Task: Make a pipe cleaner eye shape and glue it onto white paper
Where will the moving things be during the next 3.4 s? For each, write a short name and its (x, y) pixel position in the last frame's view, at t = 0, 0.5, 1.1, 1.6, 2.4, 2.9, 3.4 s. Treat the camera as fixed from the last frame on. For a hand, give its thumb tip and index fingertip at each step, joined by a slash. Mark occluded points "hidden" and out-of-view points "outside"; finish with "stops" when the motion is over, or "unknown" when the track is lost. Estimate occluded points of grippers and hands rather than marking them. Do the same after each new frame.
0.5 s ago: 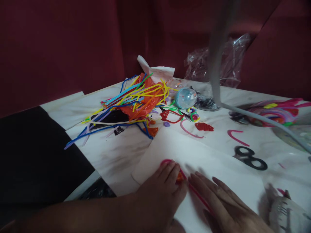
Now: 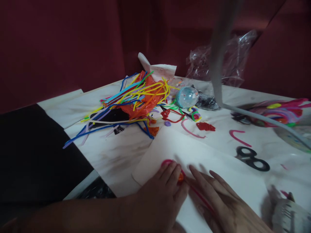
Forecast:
left hand: outside/(187, 182) outside/(188, 183) outside/(184, 175) outside/(182, 180) outside/(182, 171) outside/(184, 177) outside/(184, 176)
right hand: (211, 198)/(195, 170) (206, 195)/(190, 168) (200, 204)/(181, 182) (199, 204)/(182, 180) (196, 206)/(182, 178) (201, 207)/(187, 176) (207, 207)/(189, 179)

